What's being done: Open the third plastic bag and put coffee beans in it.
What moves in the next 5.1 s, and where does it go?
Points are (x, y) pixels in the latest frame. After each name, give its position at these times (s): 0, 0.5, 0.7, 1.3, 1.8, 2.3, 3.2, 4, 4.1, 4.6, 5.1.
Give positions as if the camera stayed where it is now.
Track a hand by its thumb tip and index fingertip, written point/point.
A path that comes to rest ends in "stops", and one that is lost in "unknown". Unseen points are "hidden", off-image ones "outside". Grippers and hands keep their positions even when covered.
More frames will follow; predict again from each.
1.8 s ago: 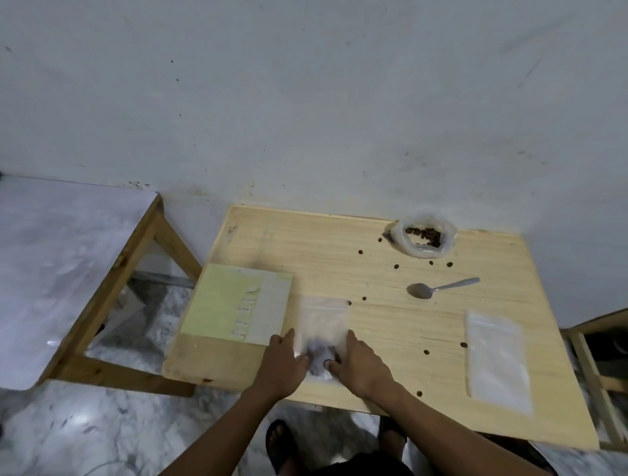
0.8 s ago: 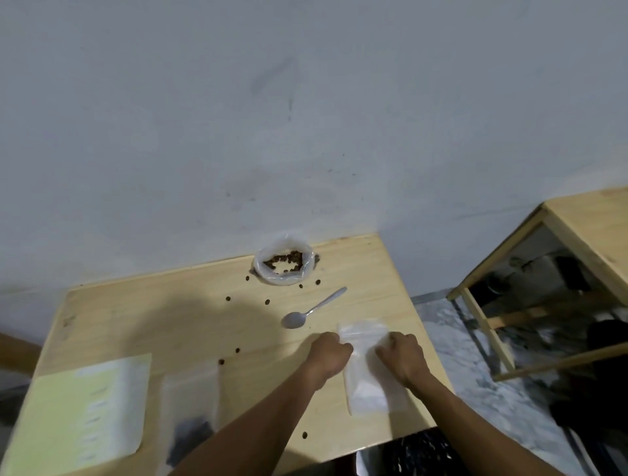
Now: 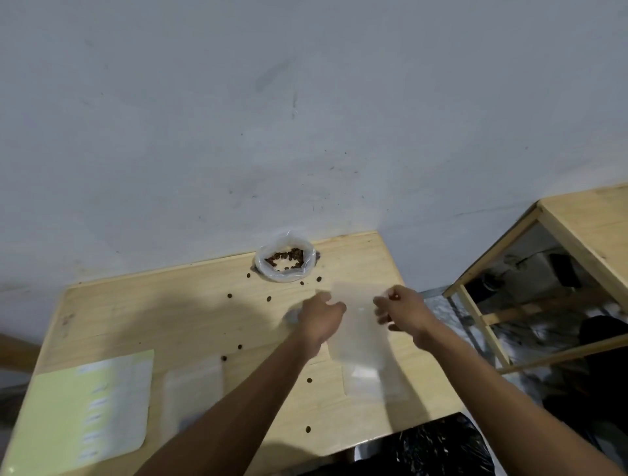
clear zip plastic bag: (357, 324) (281, 234) (266, 240) (258, 275) (262, 273) (259, 275) (262, 288) (272, 283) (273, 285) (255, 295) (240, 295)
metal spoon: (292, 316) (292, 316) (292, 316) (292, 316) (292, 316) (292, 316) (292, 316) (292, 316) (292, 316) (292, 316) (308, 308)
left hand: (343, 302)/(335, 292) (278, 210)/(267, 197) (262, 226)/(253, 207) (246, 249)/(245, 240) (249, 250)/(245, 248) (250, 263)/(247, 258) (243, 298)/(234, 271) (275, 314)/(247, 276) (265, 315)/(249, 283) (247, 311)/(232, 289) (235, 306)/(221, 287)
right hand: (374, 297)/(381, 304) (282, 252)/(282, 242) (265, 250)/(269, 254) (251, 268)/(259, 274) (253, 269)/(264, 278) (257, 281)/(264, 287) (281, 274)/(288, 278) (292, 272)/(300, 270) (298, 272)/(305, 270) (325, 286)/(317, 287) (321, 301)/(320, 302)

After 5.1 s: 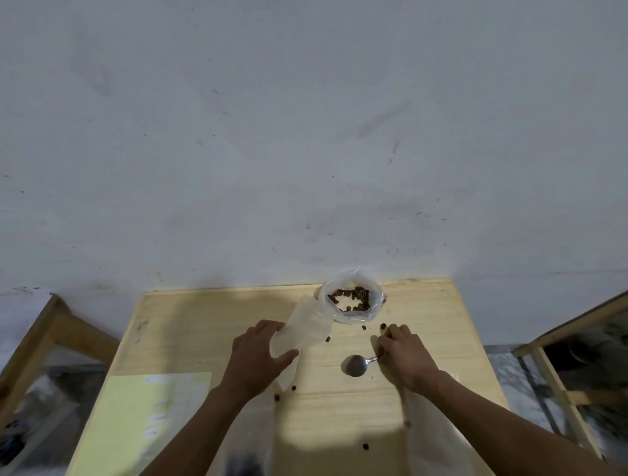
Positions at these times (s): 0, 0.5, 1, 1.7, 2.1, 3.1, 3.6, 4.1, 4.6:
clear zip plastic bag: (299, 331) (326, 326) (352, 332) (357, 340) (348, 330) (324, 310) (344, 330) (353, 327) (343, 328)
metal spoon: (371, 360) (387, 286) (378, 291) (382, 303) (380, 300) (368, 282) (384, 298) (366, 302) (380, 298)
left hand: (297, 348)/(284, 323) (316, 344)/(313, 317) (336, 343)/(338, 312) (340, 351)/(341, 322) (336, 346)/(334, 315) (320, 327)/(311, 303) (337, 346)/(333, 316) (342, 340)/(342, 311) (332, 347)/(331, 316)
right hand: (385, 354)/(383, 354) (420, 295)/(401, 285) (397, 292)/(384, 286) (396, 308)/(388, 303) (402, 304)/(395, 301) (393, 274)/(385, 274) (405, 302)/(397, 297) (381, 308)/(372, 303) (408, 304)/(396, 299)

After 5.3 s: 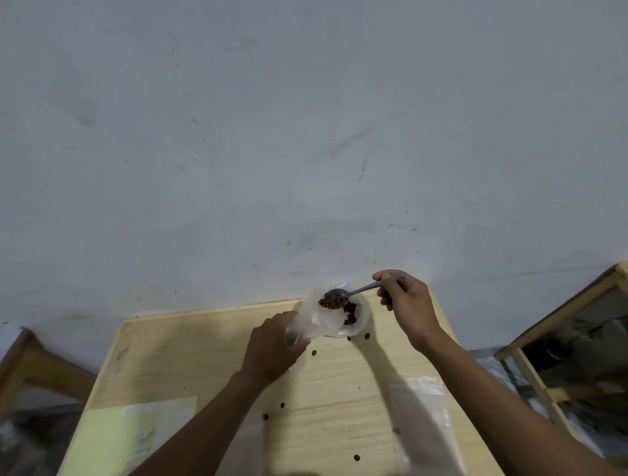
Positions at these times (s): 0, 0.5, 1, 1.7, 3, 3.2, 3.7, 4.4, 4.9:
clear zip plastic bag: (310, 322) (298, 327) (287, 339) (317, 328) (314, 331) (312, 334) (303, 340) (297, 352) (251, 410)
metal spoon: (358, 291) (360, 289) (357, 367) stops
left hand: (307, 338)/(298, 314) (301, 343)/(288, 323) (289, 356)/(271, 336) (318, 345)/(301, 318) (286, 311)/(287, 315) (297, 310)/(298, 312) (292, 309)/(292, 312) (275, 324)/(275, 327) (228, 361)/(228, 361)
right hand: (385, 277)/(374, 280) (397, 275)/(381, 278) (388, 345)/(376, 353) (330, 331)/(331, 319) (331, 307)/(339, 316) (319, 314)/(320, 307) (308, 308)/(310, 312) (319, 314)/(324, 319) (289, 380)/(281, 379)

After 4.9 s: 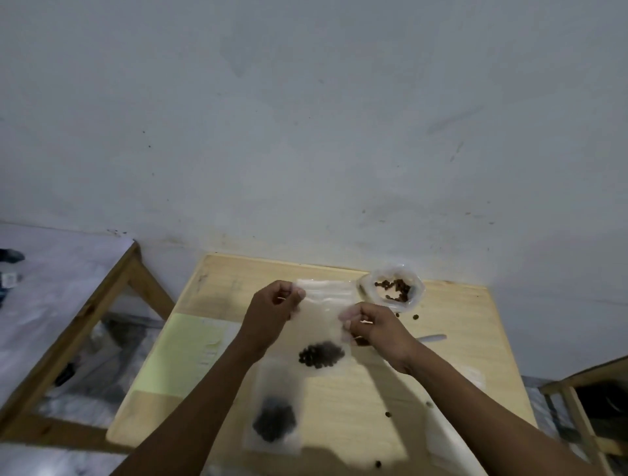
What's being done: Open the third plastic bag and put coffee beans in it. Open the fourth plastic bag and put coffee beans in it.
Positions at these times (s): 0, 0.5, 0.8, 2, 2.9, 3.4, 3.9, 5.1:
clear zip plastic bag: (323, 329) (276, 398) (270, 397) (295, 361) stops
clear zip plastic bag: (454, 427) (454, 427) (454, 427) (475, 408) (427, 302) (397, 288) (398, 299) (392, 306)
left hand: (302, 293)/(301, 294) (266, 393)/(257, 374) (260, 395)/(254, 367) (443, 388)/(442, 388) (414, 283)/(407, 280) (379, 290)/(380, 288) (379, 303)/(372, 279) (397, 343)/(369, 296)
right hand: (347, 324)/(341, 322) (308, 390)/(310, 374) (296, 403)/(293, 391) (481, 403)/(484, 394) (419, 301)/(411, 300) (395, 302)/(392, 309) (412, 288)/(411, 295) (412, 292)/(412, 301)

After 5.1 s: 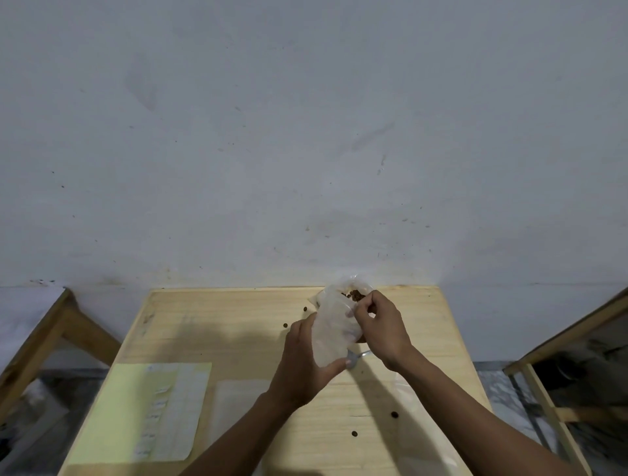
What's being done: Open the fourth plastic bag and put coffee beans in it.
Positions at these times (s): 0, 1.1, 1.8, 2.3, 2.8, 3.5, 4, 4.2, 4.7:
clear zip plastic bag: (334, 327) (308, 323) (339, 322) (344, 330) (345, 333) (328, 311) (329, 314) (326, 314) (346, 318)
metal spoon: (361, 354) (360, 355) (373, 299) (375, 296) (372, 312) (380, 288) (363, 290) (383, 285) (374, 301)
left hand: (349, 360)/(319, 315) (309, 345)/(298, 321) (332, 341)/(332, 316) (335, 341)/(335, 315) (339, 345)/(338, 320) (327, 325)/(315, 301) (330, 325)/(318, 308) (325, 330)/(315, 310) (341, 333)/(342, 305)
right hand: (358, 306)/(359, 315) (374, 349)/(366, 344) (402, 304)/(388, 292) (388, 292)/(379, 293) (390, 303)/(377, 308) (417, 268)/(398, 280) (383, 278)/(372, 284) (408, 278)/(396, 279) (395, 305)/(384, 299)

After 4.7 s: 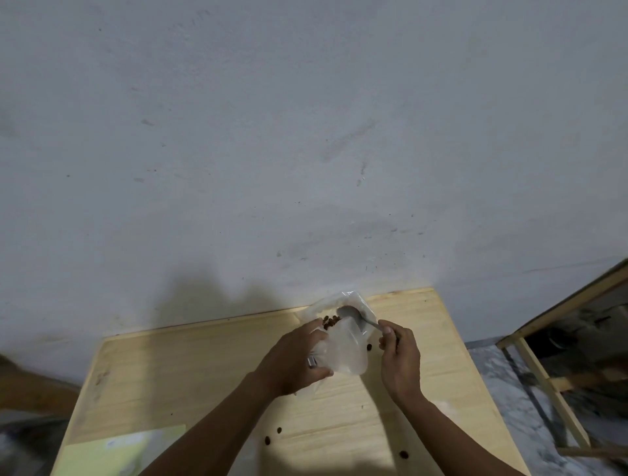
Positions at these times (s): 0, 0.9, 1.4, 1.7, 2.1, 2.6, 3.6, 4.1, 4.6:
clear zip plastic bag: (337, 351) (336, 361) (317, 356) (315, 356) (321, 352) (317, 353) (302, 363) (336, 372) (332, 368)
metal spoon: (366, 320) (365, 335) (379, 327) (378, 330) (371, 342) (375, 318) (370, 389) (379, 410) (379, 410)
left hand: (333, 372)/(330, 334) (330, 384)/(327, 347) (318, 388)/(306, 352) (317, 385)/(300, 352) (323, 377)/(304, 345) (323, 373)/(305, 357) (324, 380)/(292, 357) (320, 369)/(318, 362) (310, 345)/(307, 348)
right hand: (391, 328)/(378, 321) (387, 337)/(371, 341) (417, 306)/(397, 317) (418, 299)/(396, 313) (397, 303)/(380, 320) (403, 285)/(390, 291) (402, 357)/(410, 360) (360, 337)/(359, 348) (351, 341)/(355, 347)

